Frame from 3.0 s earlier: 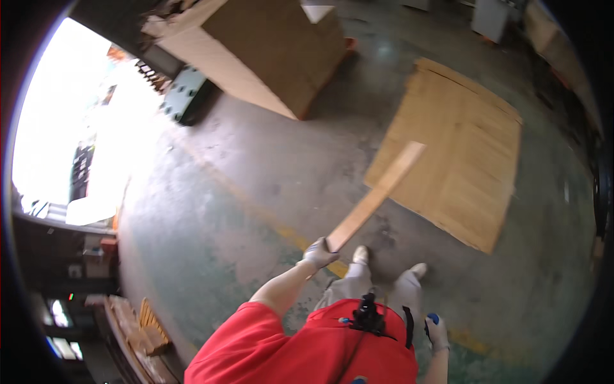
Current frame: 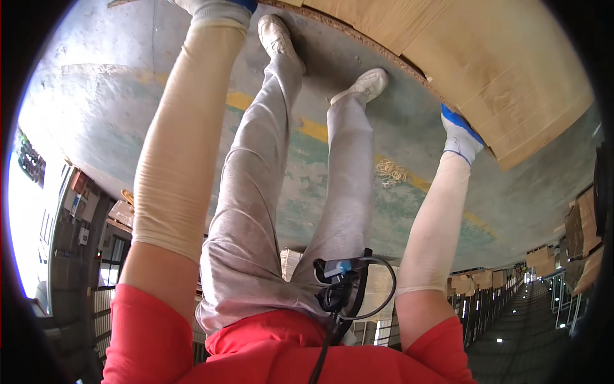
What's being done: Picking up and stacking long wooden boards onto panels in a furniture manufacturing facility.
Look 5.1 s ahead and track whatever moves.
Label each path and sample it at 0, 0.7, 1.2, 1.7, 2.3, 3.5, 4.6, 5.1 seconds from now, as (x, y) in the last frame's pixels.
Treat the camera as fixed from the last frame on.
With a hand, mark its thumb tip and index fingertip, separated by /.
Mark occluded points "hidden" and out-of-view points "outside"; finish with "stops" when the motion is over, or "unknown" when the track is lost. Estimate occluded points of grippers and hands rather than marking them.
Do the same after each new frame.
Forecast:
long thin wooden strip: (369, 43) (345, 40) (372, 61) (362, 58) (364, 52) (364, 42) (368, 50) (368, 48)
left hand: outside outside outside outside outside (188, 10)/outside outside outside
right hand: (487, 111)/(477, 92) (488, 121)/(480, 99) (484, 149)/(486, 114) (484, 155)/(484, 114) (488, 152)/(485, 117) (486, 144)/(482, 114) (494, 145)/(488, 115) (503, 145)/(497, 113)

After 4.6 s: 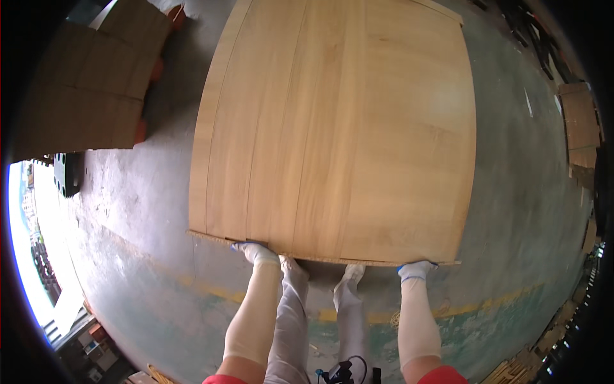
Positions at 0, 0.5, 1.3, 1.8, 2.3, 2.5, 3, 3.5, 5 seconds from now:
long thin wooden strip: (324, 259) (322, 260) (330, 289) (437, 290) hidden hidden (566, 93) hidden outside
left hand: (235, 246)/(245, 239) (254, 245)/(245, 235) (248, 270)/(265, 262) (360, 280)/(365, 277) (581, 237)/(574, 237) (584, 187)/(578, 182) (544, 41)/(534, 43) outside/(488, 0) outside/(438, 5)
right hand: (435, 255)/(422, 240) (434, 251)/(421, 237) (449, 290)/(438, 278) (488, 274)/(475, 272) unknown

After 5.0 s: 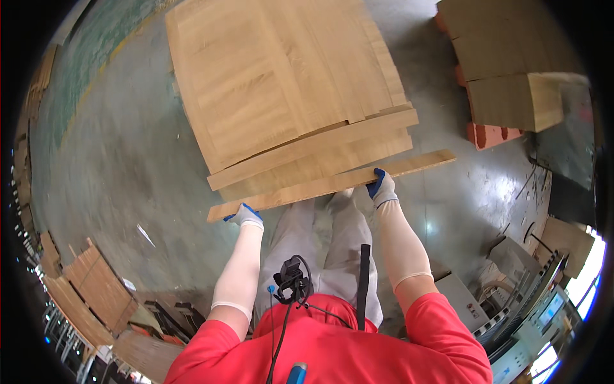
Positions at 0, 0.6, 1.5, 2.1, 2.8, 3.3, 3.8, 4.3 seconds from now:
long thin wooden strip: (331, 184) (313, 163) (311, 161) (291, 162) (288, 154) (291, 152) (304, 154) (320, 182)
left hand: (235, 199)/(227, 202) (235, 183)/(235, 179) (237, 181)/(237, 177) (233, 183)/(232, 180) (224, 170)/(227, 161) (221, 177)/(228, 163) (200, 193)/(209, 188) (223, 222)/(226, 216)
right hand: (374, 167)/(371, 165) (352, 140)/(348, 139) (352, 137)/(348, 135) (345, 137)/(340, 134) (356, 108)/(346, 107) (353, 113)/(351, 110) (409, 107)/(398, 103) (417, 135)/(412, 133)

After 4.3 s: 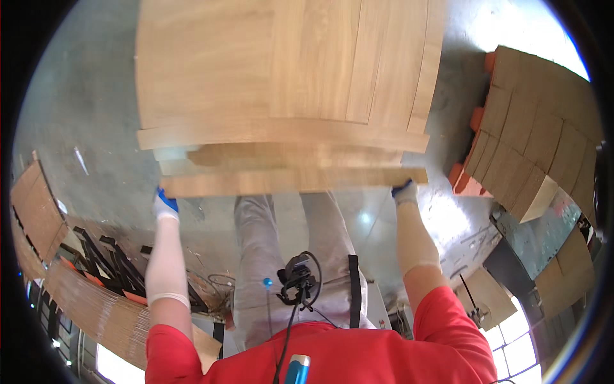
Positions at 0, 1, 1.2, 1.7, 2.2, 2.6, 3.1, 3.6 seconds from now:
long thin wooden strip: (293, 180) (334, 258) (321, 276) hidden hidden hidden (132, 24) (178, 40)
left hand: (169, 181)/(174, 174) (171, 263)/(164, 245) (146, 267)/(129, 245) unknown
right hand: (420, 176)/(415, 169) (391, 336)/(410, 319) (410, 360)/(399, 333) unknown

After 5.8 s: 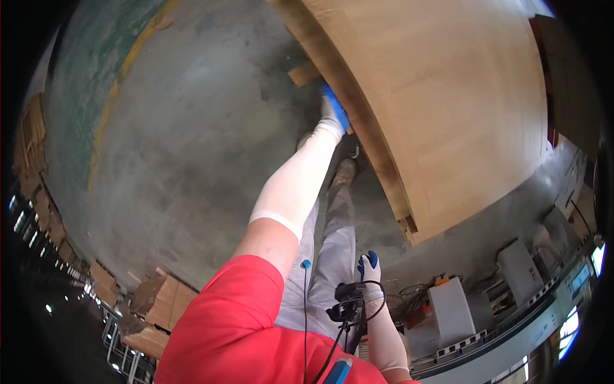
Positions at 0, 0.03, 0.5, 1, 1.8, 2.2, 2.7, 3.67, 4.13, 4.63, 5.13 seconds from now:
long thin wooden strip: (347, 96) (333, 86) (347, 114) (347, 114) (347, 114) (347, 114) (347, 114) hidden hidden hidden hidden
left hand: (305, 83)/(318, 81) (307, 76)/(323, 72) (237, 138)/(246, 142) (340, 216)/(335, 204) (383, 192)/(377, 187) (392, 206)/(382, 206) (378, 252)/(366, 248) (520, 241)/(515, 242) (554, 233)/(551, 232) (556, 203)/(550, 198) (579, 212)/(577, 215)
right hand: (360, 253)/(365, 247) (355, 252)/(360, 245) (352, 274)/(354, 271) (335, 307)/(333, 305) (324, 335)/(320, 335) (365, 330)/(362, 327) (400, 317)/(395, 318) (469, 295)/(466, 295) (495, 276)/(492, 275) (559, 251)/(558, 249) (555, 254)/(553, 252)

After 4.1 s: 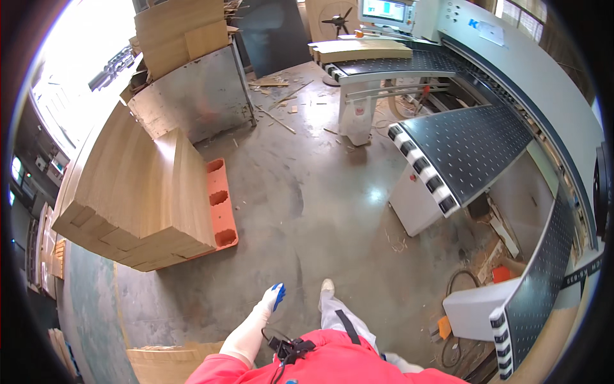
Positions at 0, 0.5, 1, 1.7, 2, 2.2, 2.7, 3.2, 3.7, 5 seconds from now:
bundle of long wooden boards: (365, 53) (365, 53) (365, 53) (365, 53) (356, 56) (357, 57) (353, 55) (333, 59) (331, 86) (288, 130)
left hand: (280, 282)/(284, 286) (256, 278)/(259, 283) (288, 130)/(293, 131) (312, 57)/(318, 63) (316, 59)/(319, 62) (319, 59)/(319, 62) (305, 64)/(311, 68) (271, 76)/(275, 80) (265, 89)/(268, 91) (257, 188)/(259, 190)
right hand: (381, 352)/(378, 357) (351, 155)/(352, 157) (374, 133)/(375, 137) (344, 64)/(348, 65) (333, 61)/(342, 67) (332, 65)/(344, 73) (315, 73)/(329, 80) (358, 38)/(358, 39) (388, 59)/(387, 63) (265, 76)/(264, 83)

